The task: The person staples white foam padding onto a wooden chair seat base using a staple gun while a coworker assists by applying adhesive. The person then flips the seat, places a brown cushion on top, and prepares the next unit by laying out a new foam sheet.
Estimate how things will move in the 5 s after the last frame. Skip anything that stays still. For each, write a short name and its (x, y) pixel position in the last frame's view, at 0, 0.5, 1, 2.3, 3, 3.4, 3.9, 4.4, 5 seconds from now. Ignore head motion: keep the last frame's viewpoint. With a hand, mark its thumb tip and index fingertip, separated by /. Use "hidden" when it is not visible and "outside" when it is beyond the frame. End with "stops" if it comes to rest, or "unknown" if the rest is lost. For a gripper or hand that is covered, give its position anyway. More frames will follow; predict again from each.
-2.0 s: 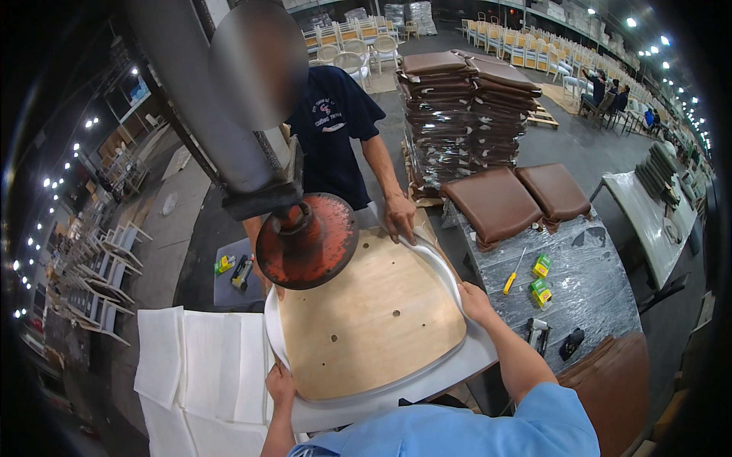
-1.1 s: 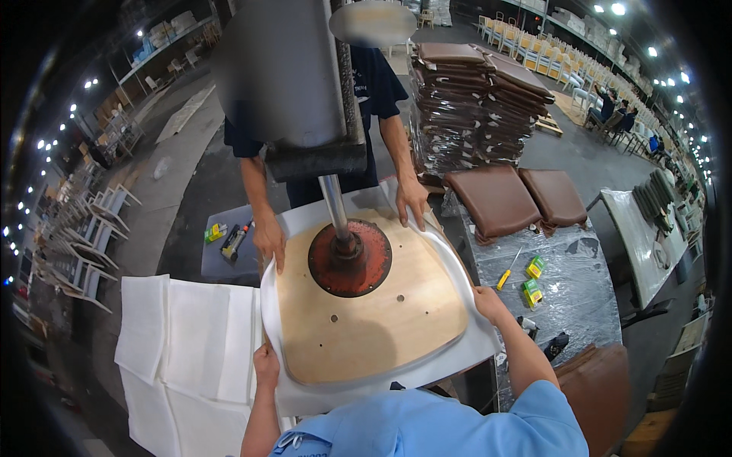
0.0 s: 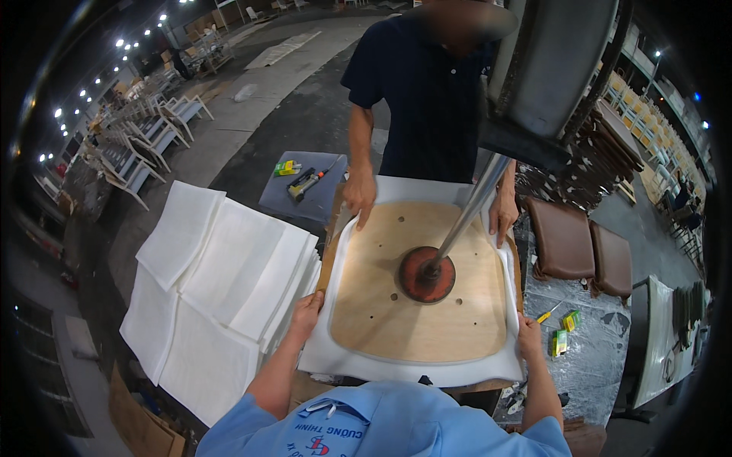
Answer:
wooden chair seat with white foam and brown cover: (420, 286) (422, 287) (435, 283) (417, 294) (419, 287) stops
left hand: (321, 287)/(332, 294) (325, 288)/(325, 305) (400, 281)/(395, 263) (319, 373)/(326, 381) (345, 349)/(343, 359) (355, 345)/(362, 368) (350, 346)/(354, 367) (351, 334)/(356, 353) (365, 353)/(374, 373)
right hand: (516, 310)/(510, 323) (509, 314)/(508, 328) (454, 282)/(466, 265) (433, 378)/(429, 379) (392, 357)/(379, 366) (384, 343)/(365, 365) (378, 353)/(373, 378) (384, 354)/(376, 374) (419, 356)/(404, 366)

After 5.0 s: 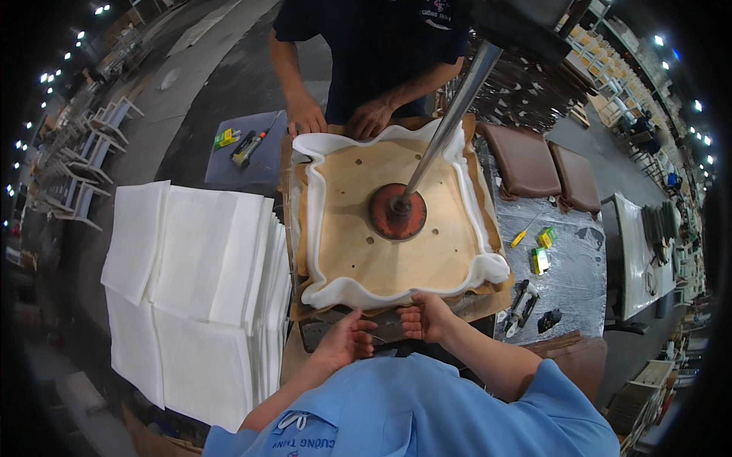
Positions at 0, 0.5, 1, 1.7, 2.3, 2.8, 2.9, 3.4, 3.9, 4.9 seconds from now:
left hand: (355, 306)/(370, 325) (381, 298)/(397, 317) (386, 299)/(395, 325) (393, 294)/(405, 315) (385, 299)/(406, 313) (432, 281)/(446, 298) (435, 286)/(447, 309) (432, 286)/(447, 304) (436, 281)/(458, 299) (370, 314)/(390, 331)
right hand: (411, 295)/(398, 310) (404, 299)/(403, 321) (411, 297)/(414, 323) (466, 283)/(456, 299) (447, 272)/(450, 295) (452, 277)/(459, 302) (454, 278)/(461, 304) (483, 264)/(472, 291) (469, 260)/(474, 283) (464, 304)/(459, 323)

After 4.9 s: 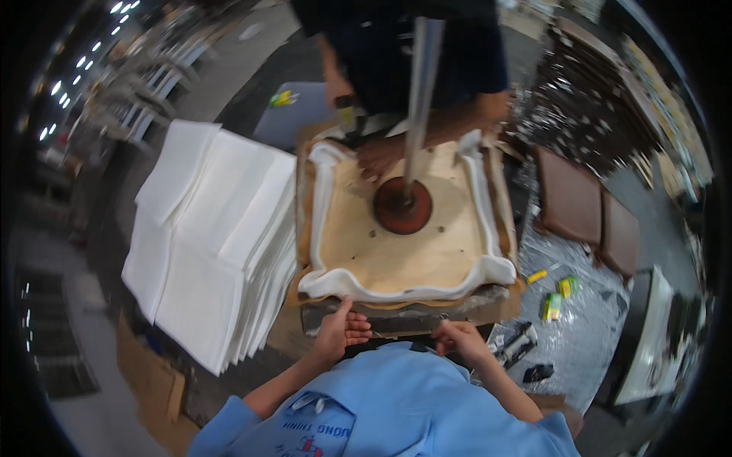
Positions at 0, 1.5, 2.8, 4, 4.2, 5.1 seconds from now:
gray pneumatic staple gun: (517, 343) (536, 346) (495, 345) (515, 347) (503, 344) (487, 282)
left hand: (346, 297)/(362, 321) (401, 307)/(398, 319) (476, 377)/(485, 337) (460, 296)/(457, 286) (461, 281)/(457, 275) (462, 278)/(455, 269)
right hand: (442, 320)/(432, 338) (533, 336)/(533, 341) (521, 320)/(491, 315) (496, 344)/(505, 326) (485, 338)/(492, 326) (472, 285)/(479, 288)

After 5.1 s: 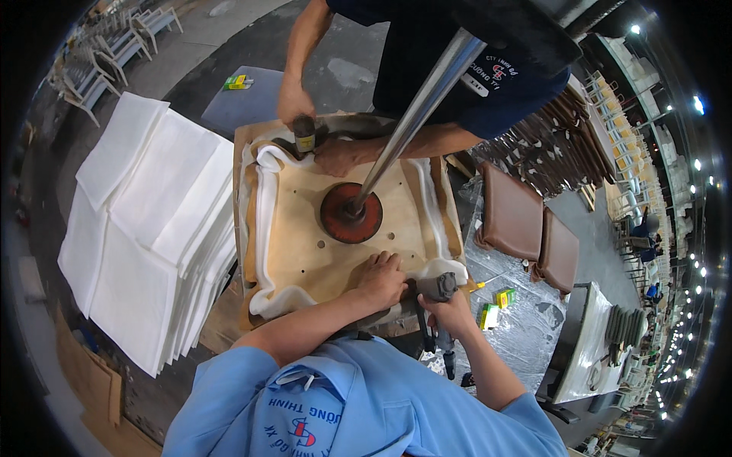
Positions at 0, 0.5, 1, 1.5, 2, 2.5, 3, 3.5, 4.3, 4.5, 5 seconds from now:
gray pneumatic staple gun: (436, 297) (436, 299) (435, 300) (432, 297) (431, 299) (426, 315) (419, 315) (420, 309) (387, 336) (373, 330) (372, 322)
left hand: (407, 290)/(399, 280) (404, 296)/(396, 283) (404, 292)/(398, 284) (403, 288)/(398, 284) (403, 287)/(398, 283) (360, 324)/(355, 319) (335, 316)/(331, 306) (339, 314)/(333, 303) (343, 308)/(342, 302) stops
right hand: (419, 298)/(425, 301) (417, 299)/(424, 299) (419, 305)/(423, 301) (415, 300)/(419, 296) (417, 302)/(420, 298) (408, 316)/(415, 306) (402, 317)/(413, 298) (402, 313)/(414, 297) (367, 336)/(375, 332) (354, 334)/(360, 331) (352, 323)/(362, 324)

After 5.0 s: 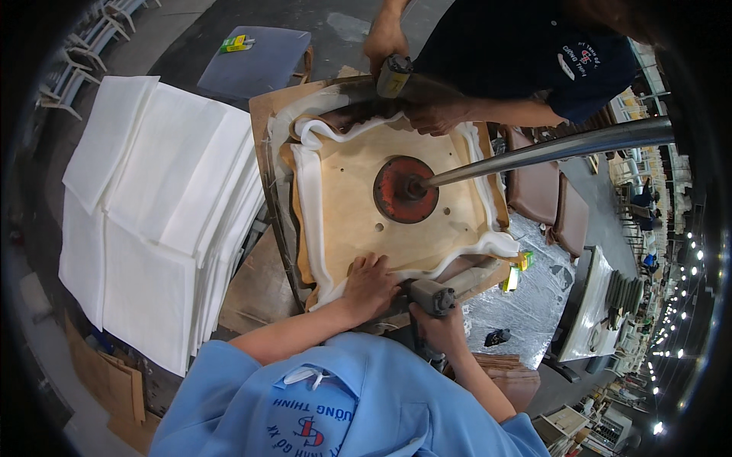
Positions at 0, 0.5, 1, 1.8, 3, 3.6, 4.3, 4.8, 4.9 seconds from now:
gray pneumatic staple gun: (430, 303) (431, 302) (432, 305) (480, 281) (480, 273) (477, 277) (471, 276) stops
left hand: (398, 289)/(392, 283) (399, 285)/(395, 284) (398, 282)/(391, 279) (445, 271)/(436, 264) (442, 269)/(435, 263) (440, 274)/(435, 270) (436, 271)/(432, 269) stops
right hand: (411, 306)/(418, 305) (413, 305)/(418, 305) (416, 307)/(421, 301) (468, 287)/(467, 279) (465, 280)/(467, 270) (460, 283)/(463, 270) (456, 287)/(457, 277) (459, 291)/(460, 282) (457, 291)/(459, 283)

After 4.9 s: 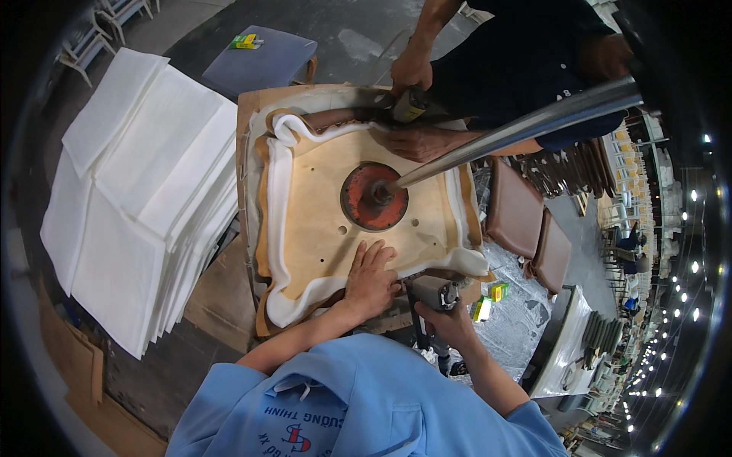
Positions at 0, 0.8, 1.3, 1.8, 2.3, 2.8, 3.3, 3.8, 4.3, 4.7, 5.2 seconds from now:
gray pneumatic staple gun: (432, 298) (424, 294) (423, 306) (419, 301) (417, 306) (420, 302) (409, 306) (410, 311) (408, 309) (402, 316) (401, 310)
left hand: (397, 287)/(392, 283) (386, 299)/(379, 284) (392, 290)/(387, 285) (388, 291)/(380, 285) (388, 290)/(381, 287) (379, 292)/(373, 285) (381, 289)/(375, 288) (375, 287)/(371, 284) (368, 282)/(369, 280) (375, 286)/(372, 285) (372, 274)/(372, 273)
right hand: (418, 307)/(421, 300) (407, 300)/(414, 291) (406, 310)/(413, 303) (401, 304)/(409, 292) (399, 313)/(403, 301) (401, 308)/(405, 293) (391, 308)/(399, 291) (391, 317)/(396, 305) (387, 313)/(394, 305) (383, 322)/(390, 314) (380, 314)/(387, 302)

